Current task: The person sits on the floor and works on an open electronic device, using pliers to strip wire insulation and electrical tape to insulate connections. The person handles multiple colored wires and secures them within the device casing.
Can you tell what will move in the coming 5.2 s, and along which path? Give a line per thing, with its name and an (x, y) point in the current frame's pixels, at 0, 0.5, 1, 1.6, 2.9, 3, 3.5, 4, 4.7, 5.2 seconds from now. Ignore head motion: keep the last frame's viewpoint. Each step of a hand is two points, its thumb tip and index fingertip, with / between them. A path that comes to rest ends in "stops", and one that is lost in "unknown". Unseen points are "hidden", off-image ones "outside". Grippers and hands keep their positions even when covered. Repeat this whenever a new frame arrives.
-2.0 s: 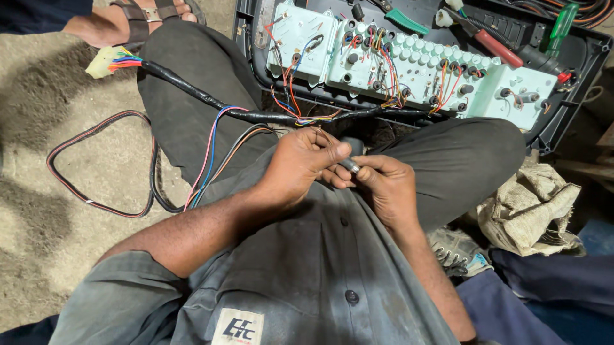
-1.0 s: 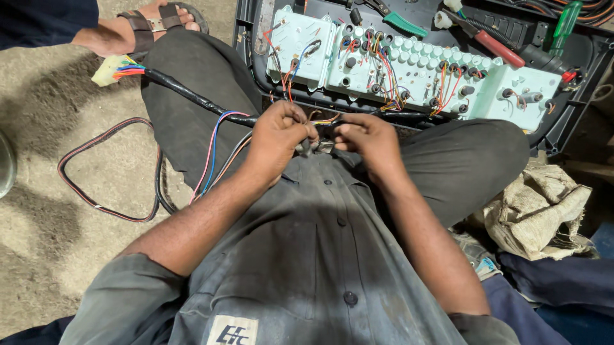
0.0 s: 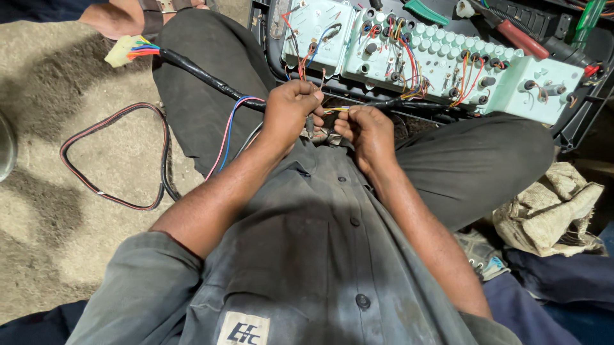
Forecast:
small gray bulb socket with wire leads: (310, 125) (313, 138) (316, 154) (324, 160) hidden hidden hidden hidden hidden hidden
left hand: (321, 95)/(321, 96) (323, 115)/(322, 112) (314, 121)/(315, 119) (325, 168)/(330, 165) (331, 133)/(336, 129) stops
right hand: (354, 110)/(350, 110) (341, 110)/(341, 101) (335, 141)/(328, 140) (342, 136)/(332, 134) (336, 135)/(337, 134) (337, 134)/(339, 132) (343, 126)/(338, 136) (338, 133)/(340, 123) (341, 139)/(343, 127) (339, 134)/(336, 129)

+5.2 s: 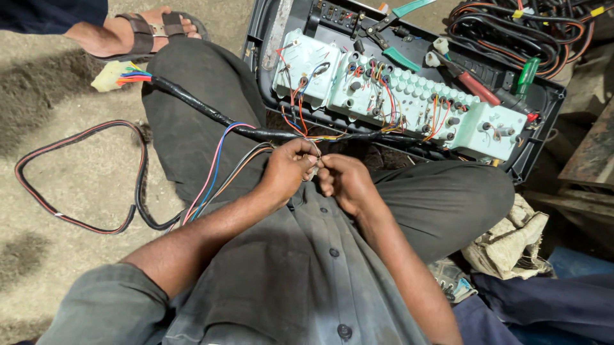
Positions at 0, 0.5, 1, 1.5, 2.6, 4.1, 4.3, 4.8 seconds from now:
left hand: (314, 158)/(316, 155) (315, 156)/(317, 153) (318, 155)/(320, 152) (319, 153)/(322, 150) (312, 156)/(314, 146) (328, 168)/(326, 170) (327, 167)/(327, 171) (323, 164)/(322, 166)
right hand: (321, 162)/(319, 157) (322, 157)/(319, 163) (323, 159)/(328, 157) (323, 166)/(328, 161) (329, 152)/(315, 159) (334, 156)/(329, 160) (336, 165)/(337, 159) (347, 143)/(346, 128)

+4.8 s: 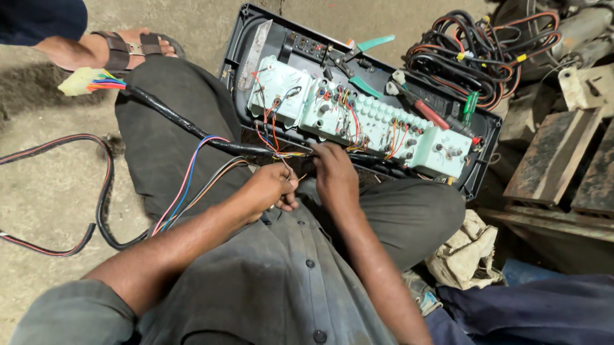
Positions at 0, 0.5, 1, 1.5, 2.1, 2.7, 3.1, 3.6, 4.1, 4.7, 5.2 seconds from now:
left hand: (296, 182)/(295, 185) (299, 181)/(300, 179) (300, 180)/(299, 178) (298, 179)/(300, 180) (297, 179)/(299, 178) (298, 176)/(300, 174) (297, 174)/(302, 172) (294, 178)/(299, 174) (294, 177)/(299, 172) stops
right hand: (318, 162)/(317, 148) (305, 178)/(301, 179) (304, 179)/(298, 182) (309, 180)/(305, 185) (304, 183)/(305, 176) (304, 184)/(307, 174) (306, 174)/(302, 176) (304, 177)/(306, 175) (303, 179)/(307, 177) (305, 175)/(302, 181) (302, 177)/(306, 175)

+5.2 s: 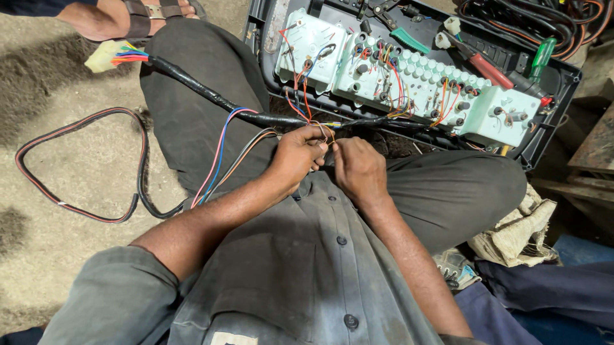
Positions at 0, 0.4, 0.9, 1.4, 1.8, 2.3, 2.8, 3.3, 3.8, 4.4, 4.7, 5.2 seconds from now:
black-taped wiring harness with colored wires: (259, 119) (258, 119) (256, 117) (256, 117) (254, 116) (252, 119) (251, 109) (239, 90) (239, 86) (244, 90) (240, 92) (261, 94)
small gray bulb socket with wire leads: hidden (318, 176) (343, 170) (346, 174) hidden hidden hidden (318, 154) (317, 154) (317, 152) hidden hidden
roll of black electrical tape: (316, 6) (316, 6) (316, 6) (316, 6) (316, 6) (316, 6) (316, 6) (316, 6) (316, 6) (316, 6) (316, 6) outside
left hand: (325, 146)/(331, 137) (330, 152)/(327, 144) (333, 149)/(326, 144) (324, 152)/(322, 150) (326, 150)/(323, 156) (311, 142)/(314, 136) (287, 113)/(292, 115) (277, 85)/(282, 88) (290, 104)/(293, 114) (295, 126)/(290, 123) (295, 112)/(286, 105) outside
right hand: (335, 147)/(339, 144) (341, 145)/(335, 142) (342, 138)/(338, 142) (343, 140)/(330, 143) (336, 132)/(333, 143) (337, 137)/(331, 146) (327, 138)/(328, 133) (315, 129)/(320, 112) (311, 127)/(309, 120) (324, 109)/(318, 116) (317, 124)/(309, 127) (318, 119)/(311, 128)

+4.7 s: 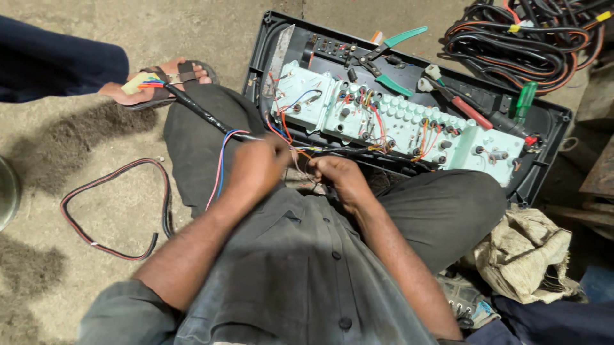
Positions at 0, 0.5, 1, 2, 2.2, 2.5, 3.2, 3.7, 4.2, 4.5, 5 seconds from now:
black-taped wiring harness with colored wires: (246, 138) (264, 138) (253, 139) (249, 140) (248, 139) (252, 141) (254, 143) stops
roll of black electrical tape: (309, 52) (309, 44) (389, 242) (358, 235) (354, 234) (298, 181) (305, 180) (307, 184) (307, 185) (310, 184) (326, 176)
left hand: (294, 153)/(287, 147) (323, 52)/(310, 37) (373, 240)/(376, 230) (312, 333)/(334, 335) (320, 248)/(324, 226) (304, 194)/(304, 179) (313, 195)/(314, 181) (307, 204)/(315, 189) (307, 205)/(312, 187) (310, 203)/(312, 186) (327, 189)/(324, 181)
right hand: (317, 161)/(310, 165) (317, 157)/(312, 166) (326, 156)/(321, 156) (318, 162)/(314, 171) (322, 167)/(316, 173) (322, 175)/(313, 171) (322, 173)/(319, 174) (327, 177)/(326, 178) (324, 185)/(320, 182) (326, 180)/(323, 180) (321, 187)/(318, 181)

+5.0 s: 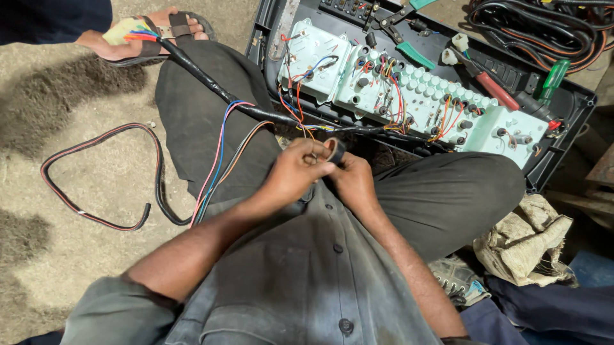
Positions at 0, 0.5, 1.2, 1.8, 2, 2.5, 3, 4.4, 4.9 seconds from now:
roll of black electrical tape: (332, 151) (318, 137) (305, 145) (307, 146) (308, 145) (319, 152) (319, 140) (319, 136) (305, 142)
left hand: (333, 166)/(329, 156) (315, 143)/(312, 141) (316, 163)/(309, 144) (317, 162)/(313, 146) (314, 162)/(306, 150) (314, 156)/(313, 158) (328, 143)/(312, 140) (327, 133)/(313, 133) (320, 154)/(320, 150)
right hand: (325, 163)/(322, 157) (323, 150)/(321, 160) (320, 153)/(323, 142) (323, 149)/(323, 149) (324, 152)/(323, 144) (323, 154)/(326, 152) (318, 161)/(321, 158) (320, 158)/(323, 152) (323, 143)/(321, 146)

